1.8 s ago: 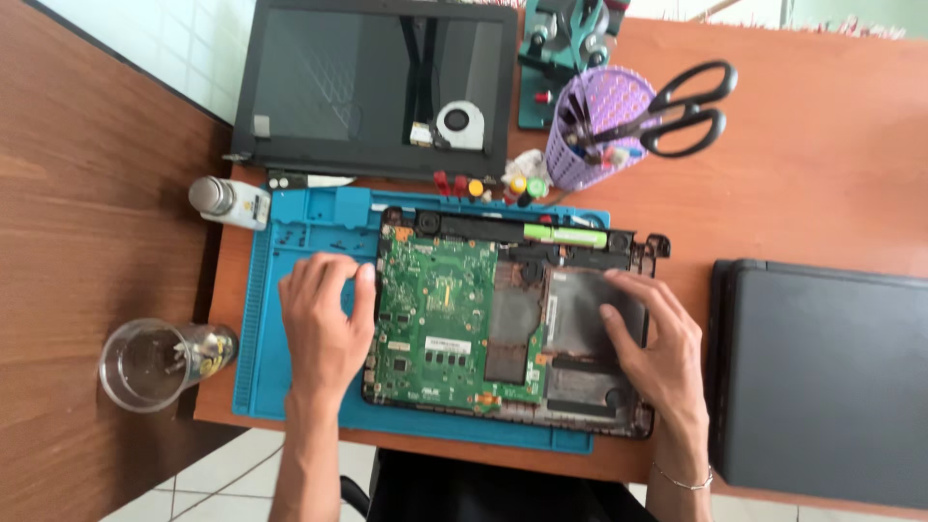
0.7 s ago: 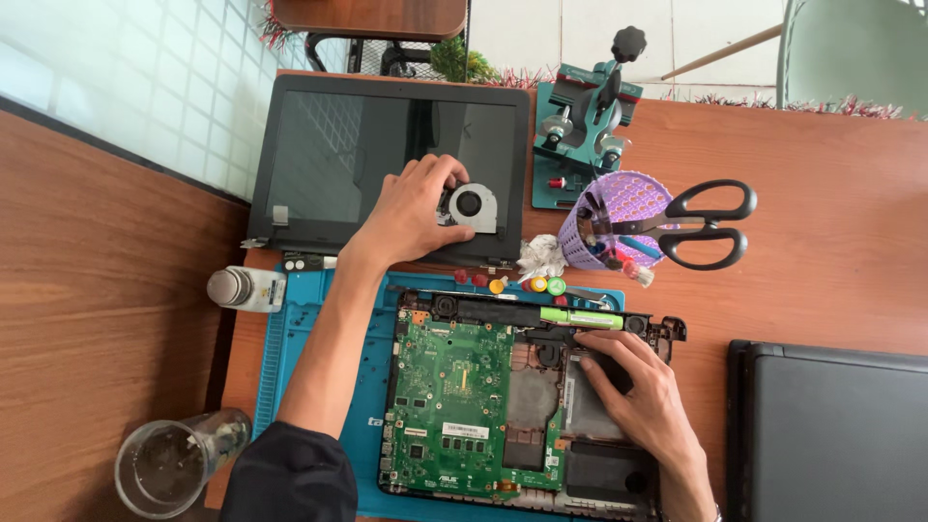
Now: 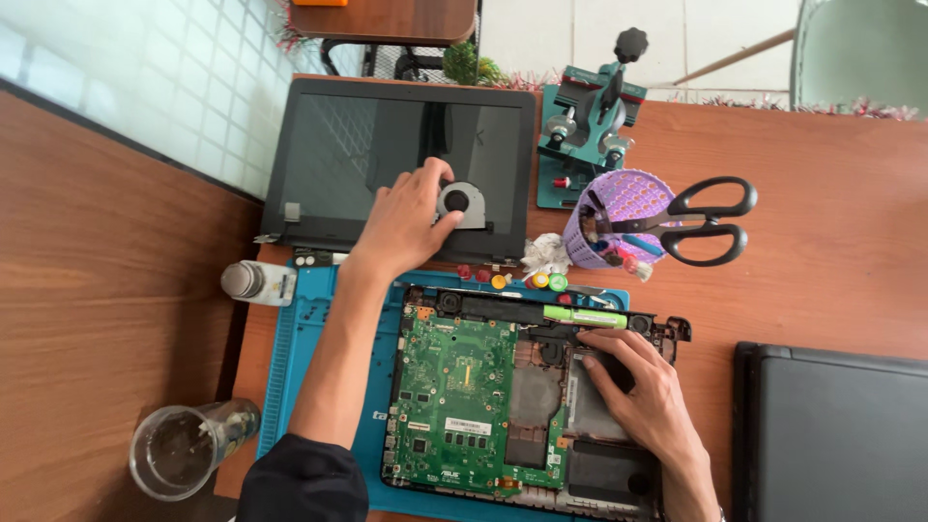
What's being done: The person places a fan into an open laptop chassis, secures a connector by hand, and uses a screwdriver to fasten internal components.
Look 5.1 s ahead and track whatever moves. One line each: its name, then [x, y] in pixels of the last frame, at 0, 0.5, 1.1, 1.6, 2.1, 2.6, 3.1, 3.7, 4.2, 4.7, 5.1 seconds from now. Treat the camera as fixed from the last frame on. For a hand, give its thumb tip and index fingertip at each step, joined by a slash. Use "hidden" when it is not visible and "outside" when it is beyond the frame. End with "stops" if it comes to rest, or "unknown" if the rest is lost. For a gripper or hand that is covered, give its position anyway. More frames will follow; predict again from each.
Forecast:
silver laptop cooling fan: [461, 204] [462, 207] [447, 204] [439, 378] [515, 427] [529, 430] [528, 424] [536, 419] [529, 431] [529, 433] [504, 414]
left hand: [457, 217]/[445, 183] [459, 217]/[445, 179] [438, 204]/[424, 170] [428, 377]/[414, 338] [502, 426]/[493, 383] [507, 445]/[493, 379] [495, 440]/[481, 366] [470, 418]/[459, 370] [520, 419]/[516, 383] [522, 413]/[519, 388] [486, 393]/[496, 368]
right hand: [587, 362]/[585, 333] [587, 360]/[586, 334] [587, 363]/[583, 339] [574, 394]/[572, 358] [529, 466]/[525, 387] [533, 455]/[539, 392] [533, 449]/[540, 384] [542, 443]/[546, 380] [535, 452]/[538, 392] [536, 455]/[535, 395] [536, 446]/[539, 376]

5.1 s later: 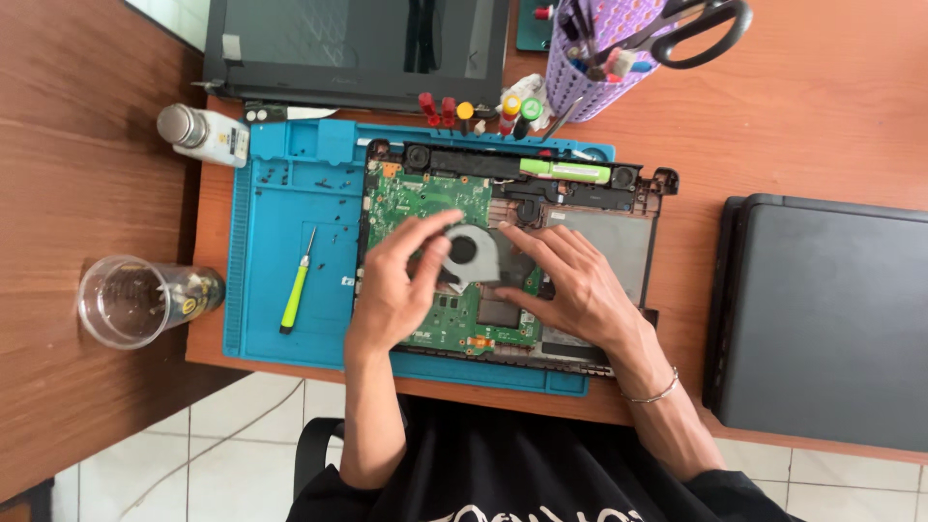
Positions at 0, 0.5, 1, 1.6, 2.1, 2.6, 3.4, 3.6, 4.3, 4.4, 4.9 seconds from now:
silver laptop cooling fan: [468, 254] [409, 275] [411, 275] [417, 276] hidden hidden [415, 276] stops
small wireless card with white label: [454, 284] [454, 284] [454, 284] [454, 284] [458, 278] [462, 278] [491, 280] [493, 282] [500, 277] [501, 277] [530, 241]
left hand: [450, 239]/[461, 212] [388, 258]/[395, 234] [395, 255]/[399, 237] [402, 257]/[401, 237] [471, 291]/[461, 253] [467, 290]/[457, 229] [489, 294]/[476, 218] [491, 295]/[481, 220] [488, 293]/[485, 227] [488, 293]/[487, 227] [464, 262]/[463, 230]
right hand: [503, 296]/[507, 223] [496, 298]/[471, 268] [497, 297]/[476, 278] [492, 293]/[486, 276] [502, 284]/[497, 266] [499, 287]/[491, 257] [503, 297]/[495, 259] [502, 298]/[499, 263] [505, 295]/[505, 258] [505, 294]/[505, 257] [528, 260]/[534, 224]

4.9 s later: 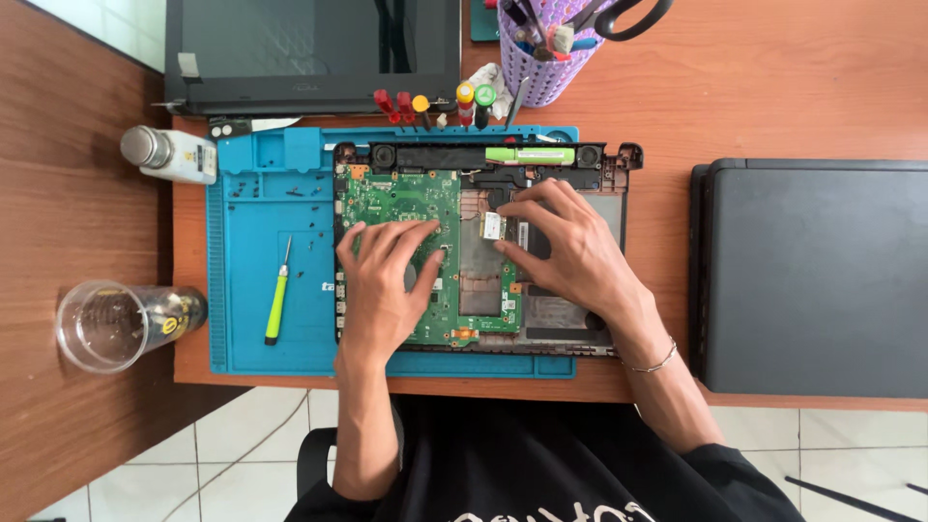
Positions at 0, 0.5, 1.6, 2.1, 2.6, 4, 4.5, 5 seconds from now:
small wireless card with white label: [493, 226] [471, 207] [470, 202] stops
left hand: [439, 257]/[435, 226] [439, 226]/[432, 215] [435, 210]/[426, 206] stops
right hand: [501, 248]/[502, 212] [484, 227]/[482, 192] [478, 222]/[477, 191] [477, 220]/[477, 191] [476, 222]/[476, 193] [480, 217]/[474, 186] [479, 218]/[473, 182] [478, 218]/[470, 178]

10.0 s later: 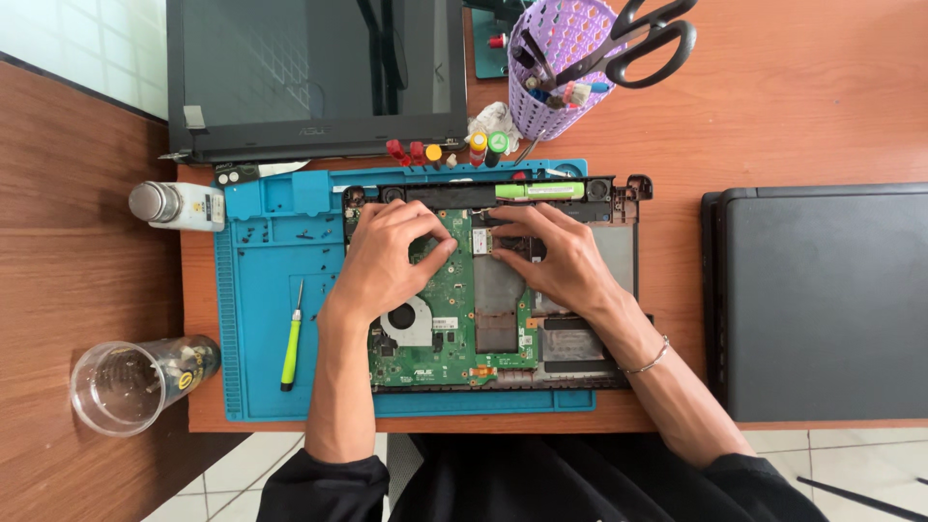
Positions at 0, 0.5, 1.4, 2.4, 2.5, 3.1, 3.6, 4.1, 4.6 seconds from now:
left hand: [452, 247]/[441, 241] [452, 248]/[441, 243] [453, 246]/[440, 242] [456, 252]/[451, 242] [457, 251]/[451, 241] [458, 251]/[450, 240] [463, 270]/[480, 237] [466, 271]/[481, 246] [453, 263]/[458, 235]
right hand: [496, 253]/[494, 210] [496, 254]/[492, 207] [495, 253]/[493, 209] [500, 255]/[496, 228] [499, 254]/[496, 225] stops

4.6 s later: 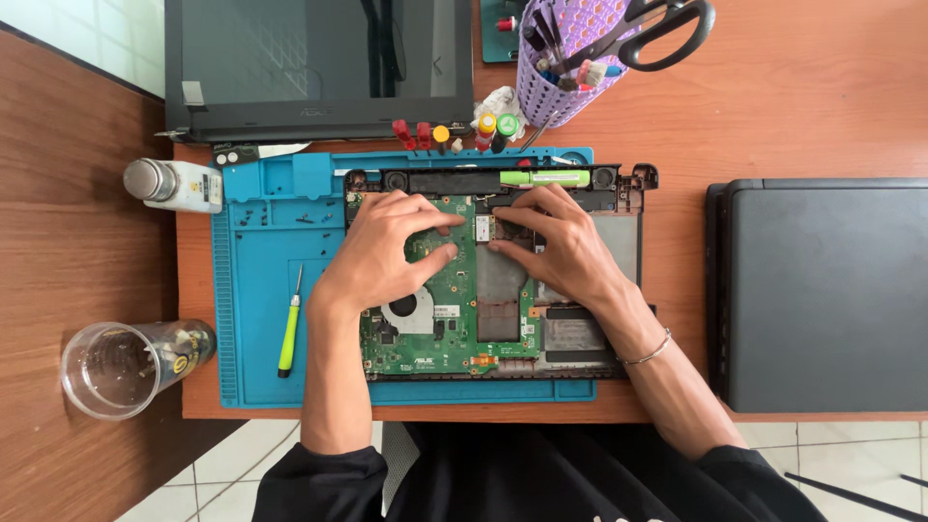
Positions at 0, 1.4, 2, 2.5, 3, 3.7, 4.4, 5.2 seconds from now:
left hand: [453, 254]/[459, 225] [455, 253]/[457, 221] [456, 253]/[459, 223] [455, 256]/[460, 225] [466, 259]/[479, 217] [495, 245]/[487, 223] [496, 241]/[496, 220] [496, 245]/[491, 229]
right hand: [494, 248]/[495, 210] [490, 247]/[495, 215] [497, 243]/[495, 216] [498, 245]/[497, 219] [504, 249]/[505, 216] [514, 251]/[517, 210] stops

